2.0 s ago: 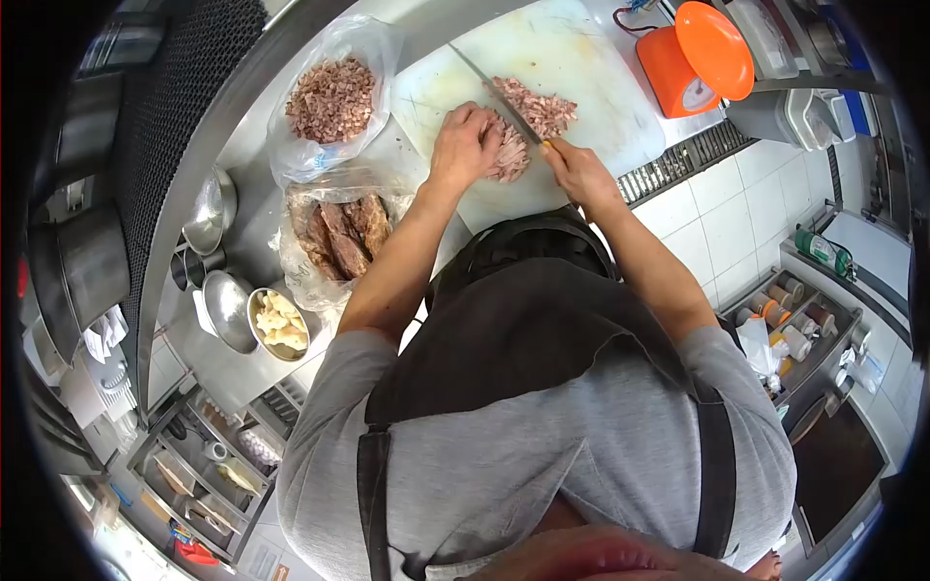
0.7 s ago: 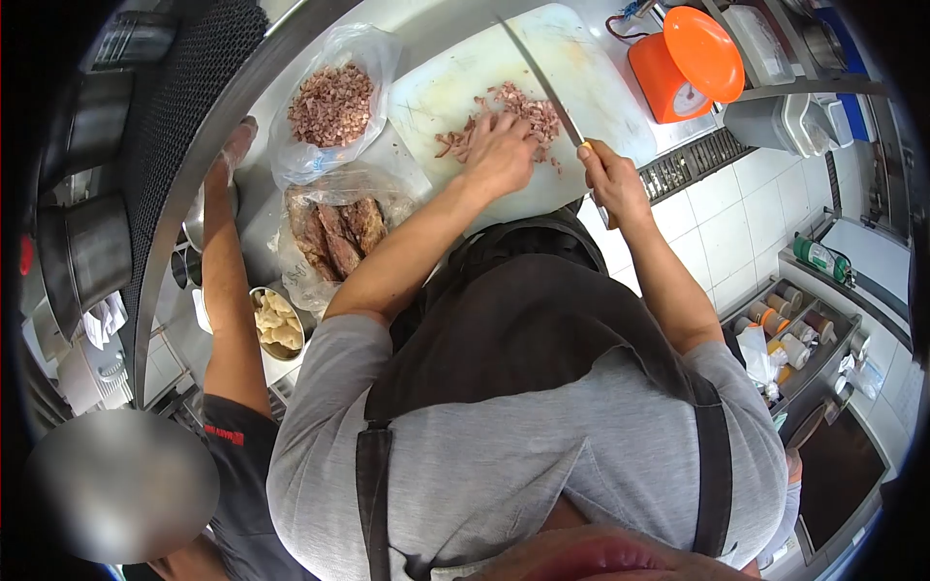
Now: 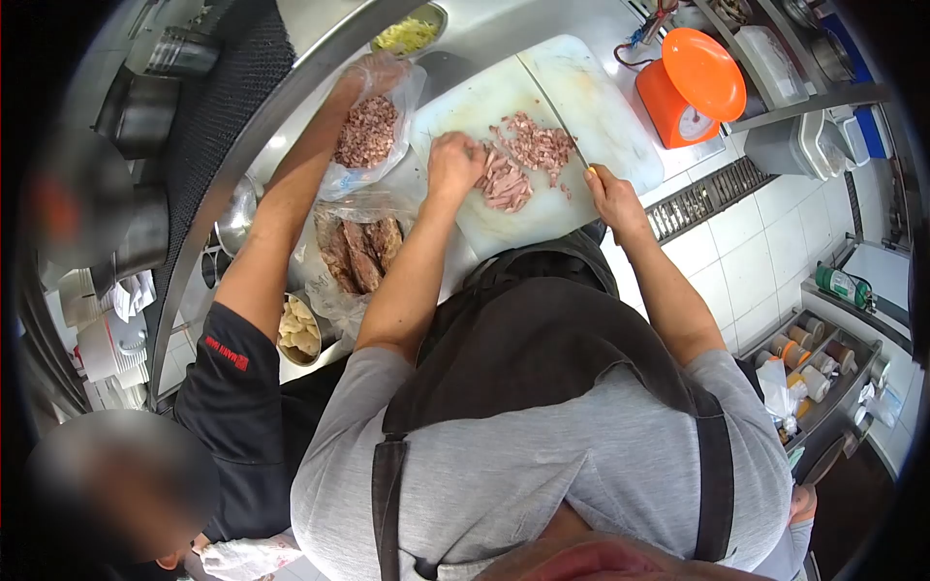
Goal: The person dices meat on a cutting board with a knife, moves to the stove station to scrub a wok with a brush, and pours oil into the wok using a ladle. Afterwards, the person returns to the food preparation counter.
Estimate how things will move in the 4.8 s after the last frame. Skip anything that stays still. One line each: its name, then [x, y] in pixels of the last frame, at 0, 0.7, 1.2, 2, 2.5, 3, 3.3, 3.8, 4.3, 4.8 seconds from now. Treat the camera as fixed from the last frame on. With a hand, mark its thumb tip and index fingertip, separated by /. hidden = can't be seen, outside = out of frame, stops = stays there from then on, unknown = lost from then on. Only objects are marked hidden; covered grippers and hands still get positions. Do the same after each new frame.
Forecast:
yellow-handled kitchen knife: [570, 139] [577, 153] [587, 173] [619, 200] [622, 203] [620, 200] [622, 201] [608, 189] [550, 190] [534, 184]
left hand: [474, 146]/[471, 146] [483, 162]/[477, 154] [488, 165]/[486, 154] [506, 163]/[492, 166] [488, 147]/[479, 140] [487, 148]/[477, 139] [483, 143]/[474, 136] [498, 173]/[491, 150] [493, 175]/[490, 160] [491, 171]/[490, 159]
right hand: [590, 174]/[591, 173] [595, 183]/[594, 183] [598, 194]/[598, 190] [622, 231]/[624, 229] [622, 234]/[626, 235] [623, 233]/[624, 233] [622, 234]/[625, 234] [619, 220]/[621, 216] [581, 220]/[587, 223] [559, 206]/[568, 207]

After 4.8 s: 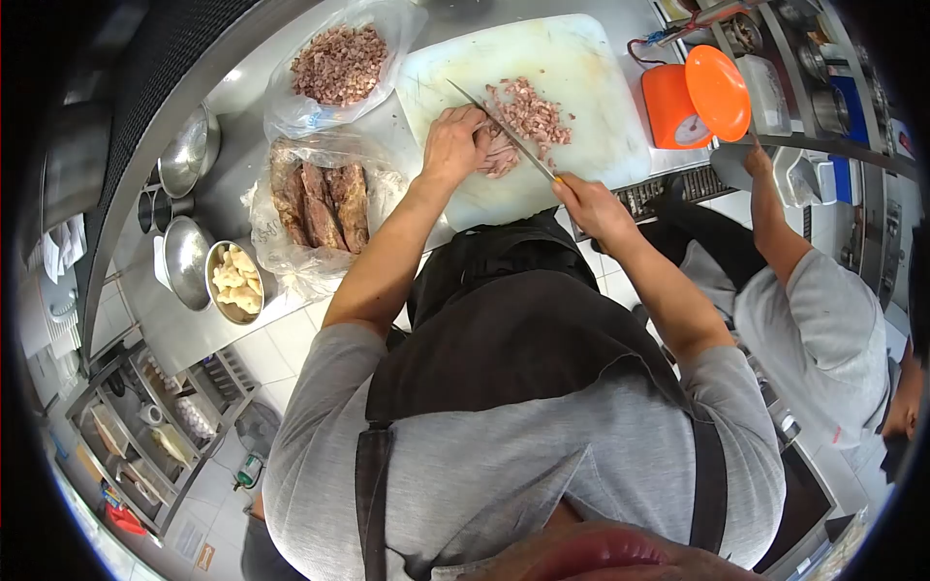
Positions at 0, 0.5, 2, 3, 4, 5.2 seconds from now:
yellow-handled kitchen knife: [529, 154] [533, 150] [521, 147] [516, 163] [490, 144] [500, 170]
left hand: [483, 132]/[484, 119] [475, 131]/[475, 120] [465, 122]/[465, 117] [471, 140]/[472, 130] [462, 142]/[464, 137] [460, 156]/[459, 147]
right hand: [553, 183]/[559, 185] [566, 187]/[566, 184] [543, 178]/[542, 177] [550, 200]/[554, 201] [512, 172]/[516, 171] [530, 200]/[534, 201]

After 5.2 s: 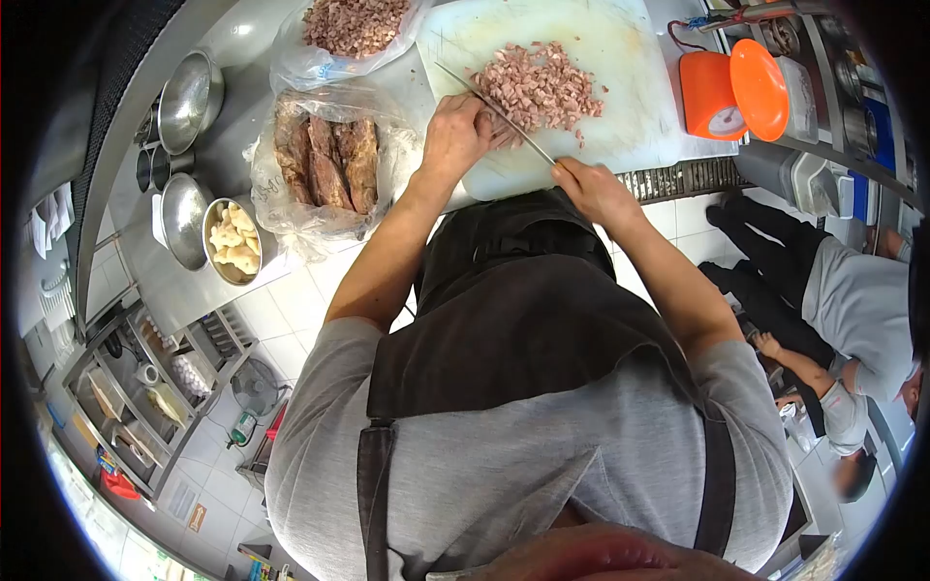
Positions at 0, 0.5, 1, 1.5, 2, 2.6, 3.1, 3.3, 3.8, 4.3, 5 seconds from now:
yellow-handled kitchen knife: [526, 137] [522, 137] [518, 138] [507, 136] [504, 139] [501, 145] [495, 144] [496, 145] [615, 137] [636, 162] [605, 164]
pile of chopped meat: [535, 92] [531, 90] [530, 93] [531, 93] [529, 93] [531, 94] [531, 94] [531, 94] [540, 91] [553, 91] [546, 77]
left hand: [483, 118]/[483, 108] [478, 123]/[478, 117] [473, 128]/[473, 118] [468, 132]/[469, 125] [469, 138]/[469, 130] [465, 137]/[467, 131] [465, 140]/[464, 136] [480, 148]/[477, 145] [492, 94]/[483, 88] [591, 133]/[576, 88] [574, 74]/[563, 60]
right hand: [556, 172]/[559, 173] [559, 175]/[562, 174] [555, 172]/[557, 173] [540, 170]/[545, 171] [537, 176]/[541, 175] [529, 172]/[534, 172] [523, 173]/[530, 174] [531, 174]/[536, 172] [608, 171]/[622, 155] [635, 204]/[646, 172] [617, 212]/[618, 165]

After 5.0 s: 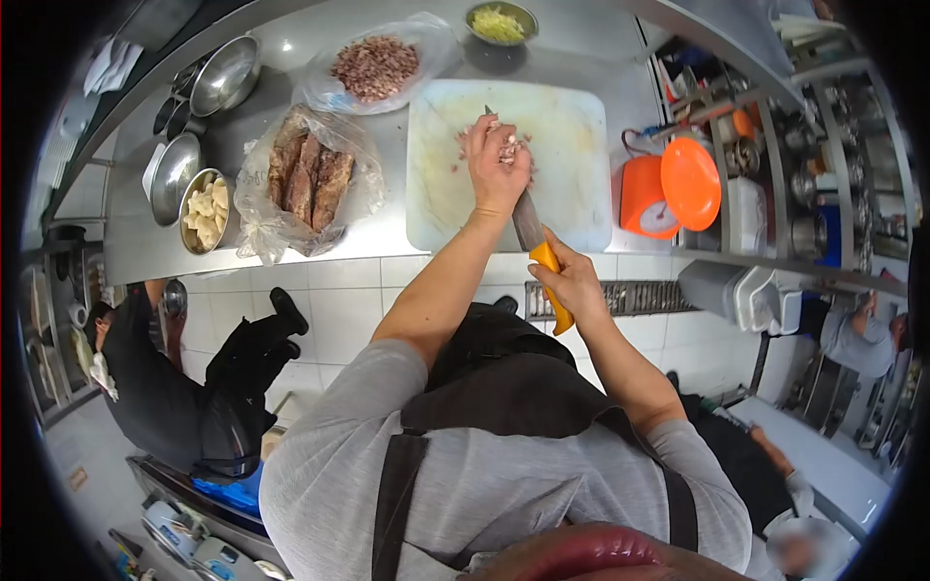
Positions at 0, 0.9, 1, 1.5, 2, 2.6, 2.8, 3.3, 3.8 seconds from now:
yellow-handled kitchen knife: [529, 227] [559, 173] [538, 179] [573, 209] [510, 225] [424, 116] [411, 95] [493, 181] [549, 240]
pile of chopped meat: [497, 150] [496, 153] [494, 154] [479, 165] [488, 174] [384, 55] [374, 65] stops
left hand: [517, 147]/[512, 133] [402, 94]/[407, 92] [397, 117]/[401, 114] [421, 114]/[420, 109] [505, 175]/[499, 154] [392, 56]/[388, 46] [375, 48]/[369, 43] [397, 75]/[397, 68] [470, 192]/[470, 178]
right hand: [532, 269]/[541, 231] [574, 217]/[570, 183] [559, 229]/[554, 192] [583, 251]/[586, 216] [516, 261]/[525, 228] [427, 148]/[434, 112] [408, 112]/[411, 88] [531, 226]/[513, 192] [549, 279]/[558, 252]

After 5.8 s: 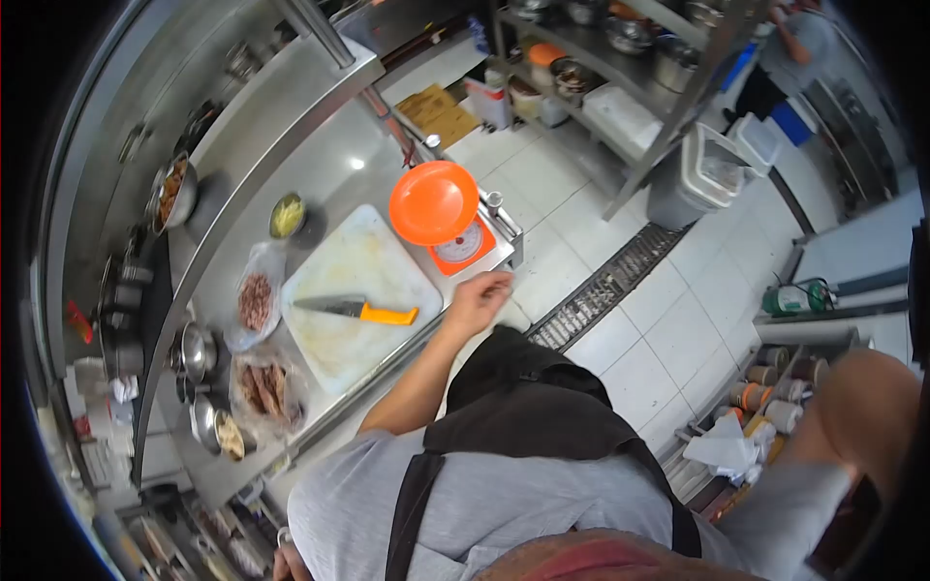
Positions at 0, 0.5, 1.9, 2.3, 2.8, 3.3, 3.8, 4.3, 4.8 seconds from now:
left hand: [506, 291]/[510, 277] [596, 167]/[600, 159] [392, 55]/[386, 54] [374, 72]/[369, 74] [369, 68]/[363, 74] [363, 66]/[357, 73] [336, 74]/[329, 81] [309, 95]/[306, 104] [285, 111]/[283, 120]

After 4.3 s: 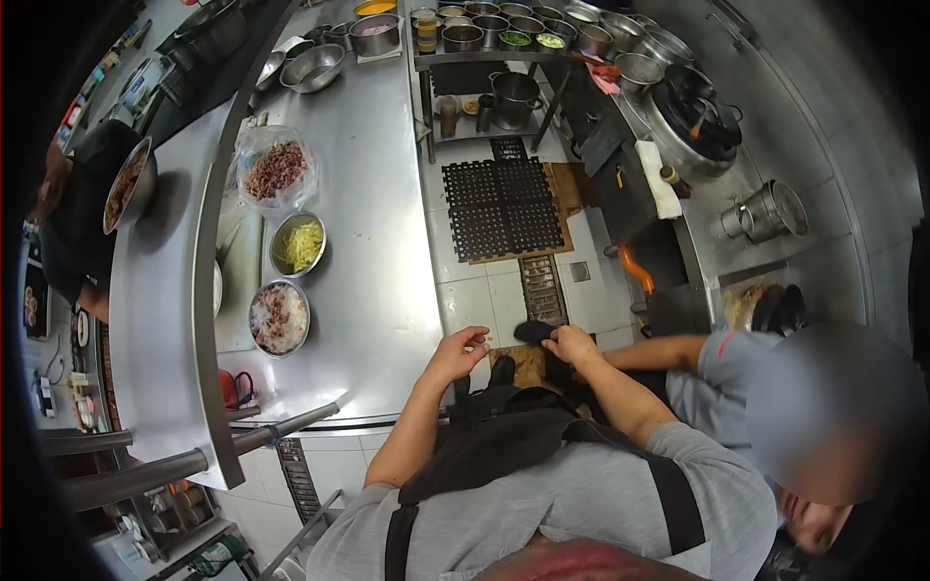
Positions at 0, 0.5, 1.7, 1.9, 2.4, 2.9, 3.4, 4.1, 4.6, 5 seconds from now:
left hand: [487, 346]/[485, 329] [528, 280]/[525, 267] [462, 149]/[456, 151] [450, 150]/[446, 149] [438, 183]/[433, 183] [434, 188]/[425, 186] [442, 200]/[434, 202] [440, 196]/[433, 196] stops
right hand: [544, 343]/[552, 341] [597, 294]/[601, 301] [502, 143]/[499, 142] [484, 143]/[479, 139] [449, 157]/[443, 153] [434, 164]/[432, 165] [362, 186]/[352, 185] [371, 172]/[365, 177] [390, 200]/[382, 204] [408, 186]/[396, 190]

